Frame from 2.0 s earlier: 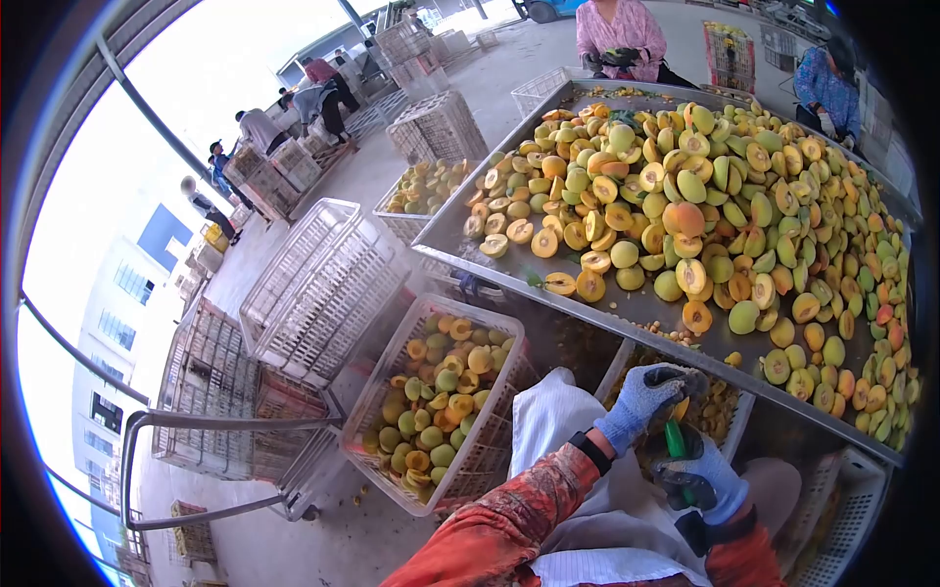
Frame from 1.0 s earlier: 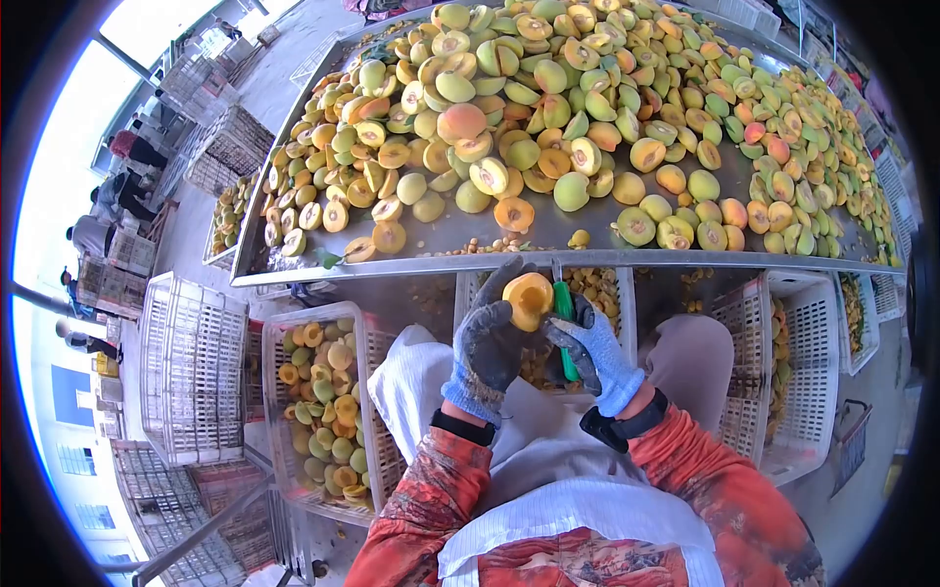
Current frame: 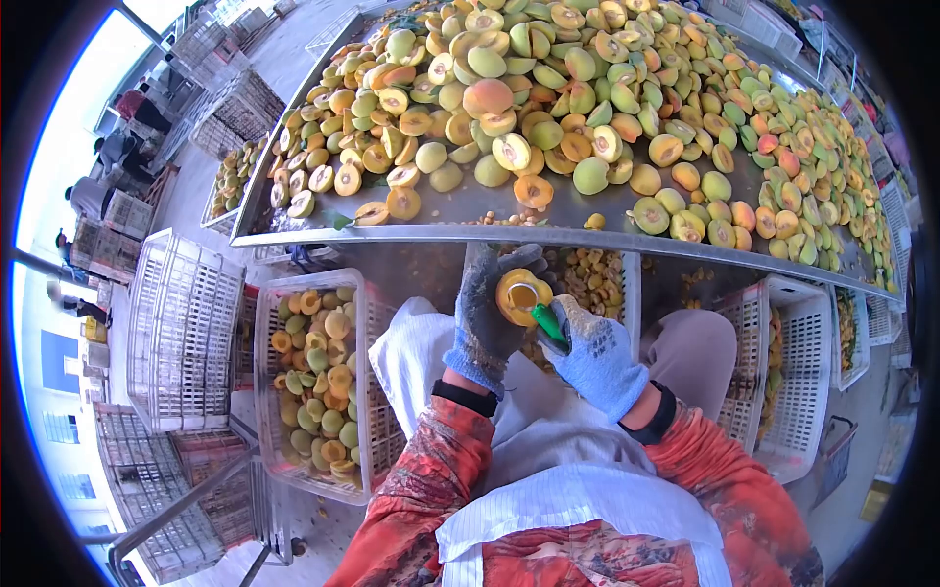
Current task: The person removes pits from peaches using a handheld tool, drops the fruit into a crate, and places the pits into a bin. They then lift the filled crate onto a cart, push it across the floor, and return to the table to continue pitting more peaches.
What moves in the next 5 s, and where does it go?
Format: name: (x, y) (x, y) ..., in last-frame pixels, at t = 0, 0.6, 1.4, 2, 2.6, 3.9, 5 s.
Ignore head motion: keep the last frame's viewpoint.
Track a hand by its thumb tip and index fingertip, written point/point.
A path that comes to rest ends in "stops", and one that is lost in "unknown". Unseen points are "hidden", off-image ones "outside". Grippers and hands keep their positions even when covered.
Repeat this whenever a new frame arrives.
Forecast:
green-handled pitting tool: (546, 320) (540, 310) (524, 324) (585, 301) (549, 298) (561, 334) (557, 338)
yellow peach half: (521, 296) (514, 291) (468, 284) hidden hidden hidden hidden
yellow peach half: (404, 203) (404, 203) (404, 203) (406, 199) (448, 261) (537, 278) hidden
left hand: (530, 277)/(536, 254) (486, 253)/(516, 245) (443, 258)/(447, 242) (408, 197)/(383, 182) (427, 244)/(444, 226) (537, 265)/(528, 248) (551, 260)/(541, 258)
right hand: (545, 336)/(555, 314) (546, 328)/(552, 296) (515, 349)/(508, 326) (579, 323)/(586, 287) (549, 321)/(555, 284) (542, 363)/(544, 320) (541, 376)/(537, 326)

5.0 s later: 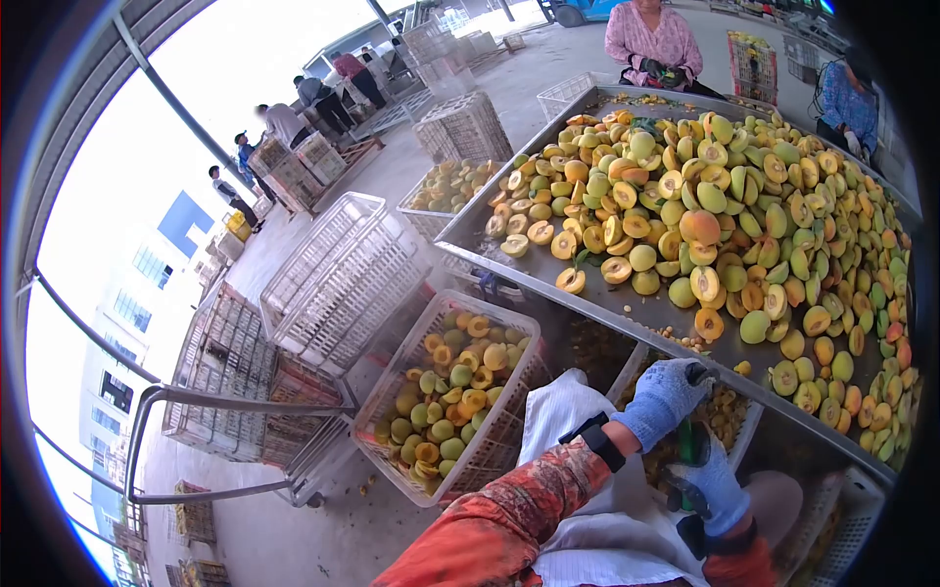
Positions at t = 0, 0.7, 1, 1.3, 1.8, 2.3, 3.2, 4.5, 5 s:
green-handled pitting tool: (687, 445) (684, 456) (693, 450) (718, 439) (722, 413) (687, 429) (690, 423) (696, 433) (688, 442)
yellow peach half: hidden hidden (702, 409) (689, 382) (713, 414) (680, 402) hidden hidden hidden
yellow peach half: (571, 280) (571, 280) (571, 280) (571, 280) (571, 280) (571, 280) (574, 279) (683, 406) (679, 424)
left hand: (708, 385)/(700, 381) (704, 408)/(703, 407) (713, 379)/(715, 387) (689, 347)/(699, 351) (711, 414)/(719, 378) (673, 367)/(692, 369) (572, 276)/(557, 266) (694, 386)/(705, 383) (699, 407)/(705, 400)
right hand: (664, 467)/(676, 431) (666, 479)/(673, 439) (679, 473)/(681, 435) (700, 464)/(710, 433) (714, 426)/(721, 402) (675, 446)/(698, 424) (677, 434)/(692, 416) (690, 448)/(703, 431) (679, 459)/(686, 444)

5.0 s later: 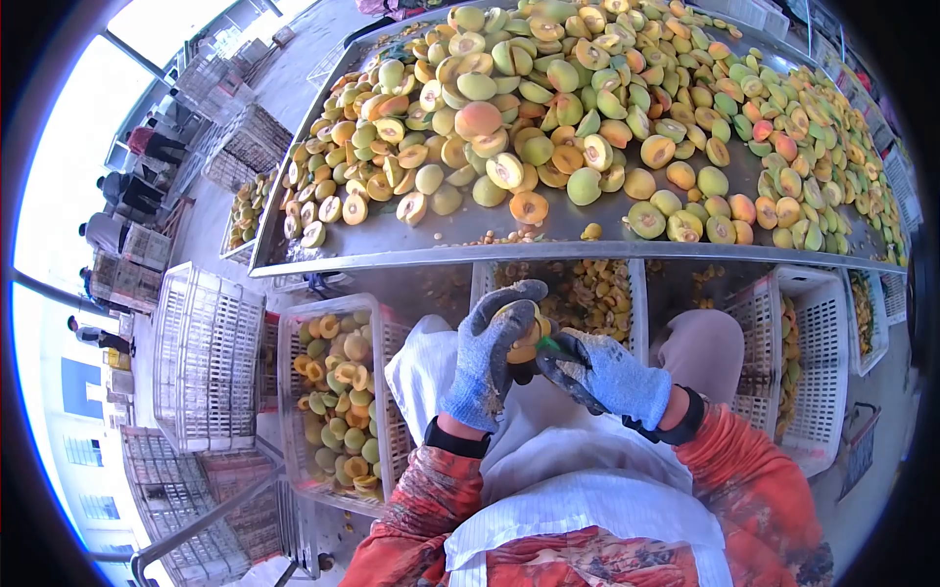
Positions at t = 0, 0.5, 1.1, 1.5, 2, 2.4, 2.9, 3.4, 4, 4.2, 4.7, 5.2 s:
green-handled pitting tool: (549, 345) (562, 356) (572, 381) (569, 392) (546, 355) (540, 355) (571, 322) (535, 317) (575, 318) (579, 306) (596, 300) (560, 282)
yellow peach half: (523, 333) (530, 356) (540, 380) (535, 337) (520, 330) (518, 330) (480, 300) (517, 292) hidden hidden hidden hidden
large yellow-green peach half: (504, 170) (504, 170) (504, 170) (504, 170) (504, 170) (504, 170) (504, 170) (504, 170) (504, 170) (504, 170) (513, 204) (529, 266)
left hand: (526, 309)/(537, 295) (533, 325)/(543, 309) (541, 344)/(555, 329) (520, 312)/(526, 294) (507, 299)/(514, 289) (518, 288)/(530, 296) (471, 272)/(493, 264) (507, 263)/(520, 249) (323, 313)/(318, 311) (426, 202)/(414, 201) (525, 209)/(499, 190) (526, 245)/(538, 231)
right hand: (546, 369)/(550, 346) (565, 382)/(566, 361) (572, 395)/(569, 397) (554, 362)/(545, 396) (545, 390)/(540, 366) (541, 387)/(530, 359) (567, 346)/(570, 318) (546, 346)/(542, 306) (565, 337)/(568, 314) (570, 329)/(578, 294) (591, 321)/(598, 283) (556, 305)/(569, 282)

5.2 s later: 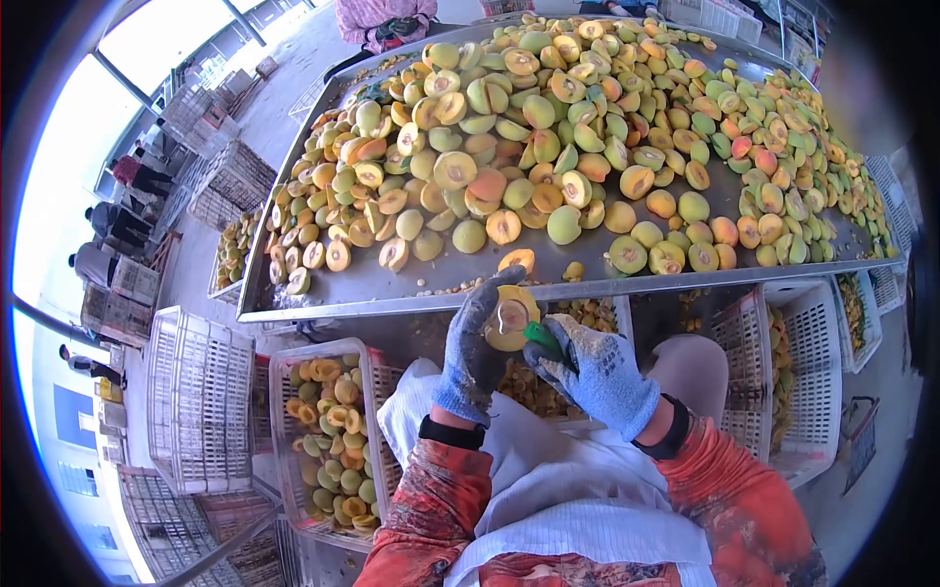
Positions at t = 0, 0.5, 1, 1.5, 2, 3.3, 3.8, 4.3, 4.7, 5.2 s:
green-handled pitting tool: (540, 336) (535, 378) (544, 367) (534, 394) (542, 388) (560, 350) (543, 375) (504, 391) (557, 353) (572, 333)
large yellow-green peach half: (511, 317) (516, 363) (520, 347) (504, 370) hidden (526, 341) (511, 353) (464, 354) hidden hidden
green-skinned peach half: (468, 236) (468, 236) (468, 236) (468, 236) (468, 236) (468, 236) (468, 236) (468, 236) (468, 236) (459, 258)
left hand: (506, 300)/(517, 283) (507, 334)/(506, 319) (510, 318)/(508, 294) (502, 353)/(506, 316) (505, 327)/(493, 302) (529, 349)/(530, 312) (485, 318)/(514, 309) (441, 337)/(443, 319) (355, 301)/(350, 294) (476, 260)/(465, 226)
right hand: (537, 360)/(550, 335) (535, 404)/(546, 377) (539, 394)/(551, 365) (528, 424)/(525, 402) (535, 419)/(531, 377) (553, 375)/(559, 342) (544, 395)/(554, 358) (497, 407)/(502, 386) (545, 376)/(552, 346) (568, 355)/(568, 320)

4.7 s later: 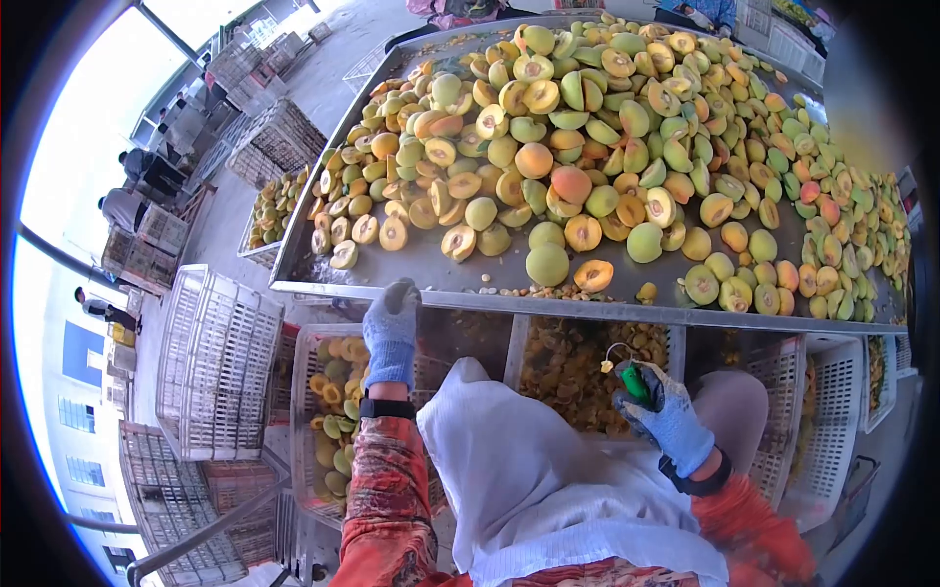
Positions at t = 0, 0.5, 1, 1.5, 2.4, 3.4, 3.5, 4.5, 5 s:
green-handled pitting tool: (633, 382) (659, 366) (616, 390) (619, 406) (621, 433) (647, 369) (645, 372) (616, 359) (613, 366)
green-skinned peach half: (548, 264) (553, 273) (597, 376) (602, 373) (606, 371) (590, 368) (592, 369) hidden hidden
left hand: (417, 291)/(409, 282) (580, 275)/(565, 233) (603, 349)/(618, 327) (590, 358)/(585, 331) (615, 351)/(605, 330) (592, 361)/(599, 341) (601, 370)/(599, 343) (580, 357)/(586, 341) (380, 360)/(366, 345)
right hand: (619, 404)/(628, 373) (652, 389)/(656, 352) (616, 419)/(633, 390) (616, 427)/(616, 404) (606, 470)/(600, 425) (635, 396)/(644, 361) (634, 401)/(644, 365) (607, 379)/(611, 349) (600, 367)/(608, 353)

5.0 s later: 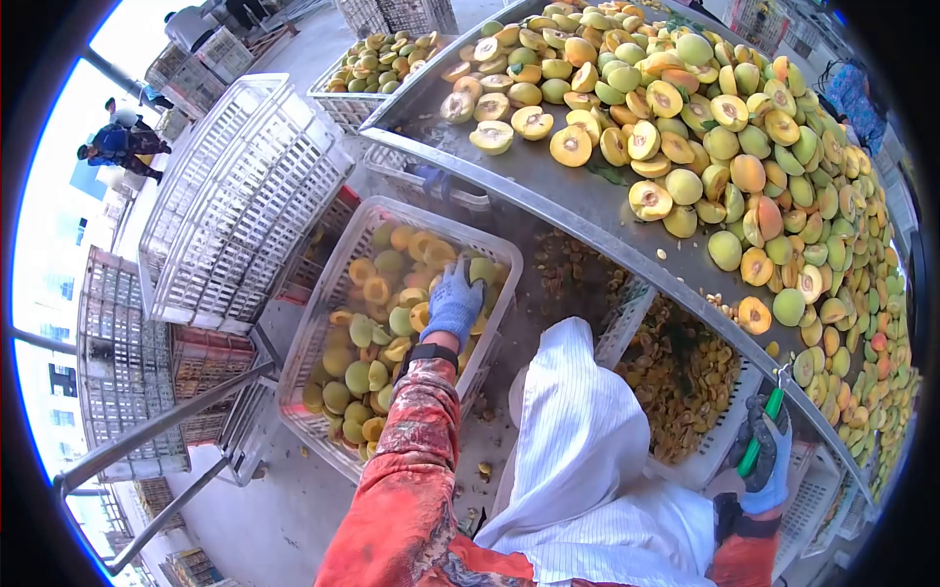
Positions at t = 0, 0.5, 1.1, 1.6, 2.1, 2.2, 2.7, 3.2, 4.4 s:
green-handled pitting tool: (768, 415) (732, 384) (729, 399) (738, 439) (754, 421) (741, 426) (721, 464) (728, 446) (772, 470)
yellow-green peach half: (649, 200) (649, 200) (649, 200) (656, 199) (688, 319) (703, 369) (734, 465) (732, 414) hidden
left hand: (477, 281)/(464, 254) (407, 306)/(385, 272) (409, 260)/(394, 239) (665, 208)/(635, 180) (692, 312)/(693, 278) (709, 356)/(707, 323) (759, 440)/(749, 420) (755, 384)/(742, 374) (813, 406)/(797, 392)
right hand: (762, 412)/(763, 399) (744, 386)/(733, 380) (716, 412)/(713, 394) (726, 455)/(745, 421) (746, 441)/(761, 409) (736, 451)/(750, 422) (713, 488)/(715, 471) (711, 473)/(736, 434) (755, 502)/(764, 453)

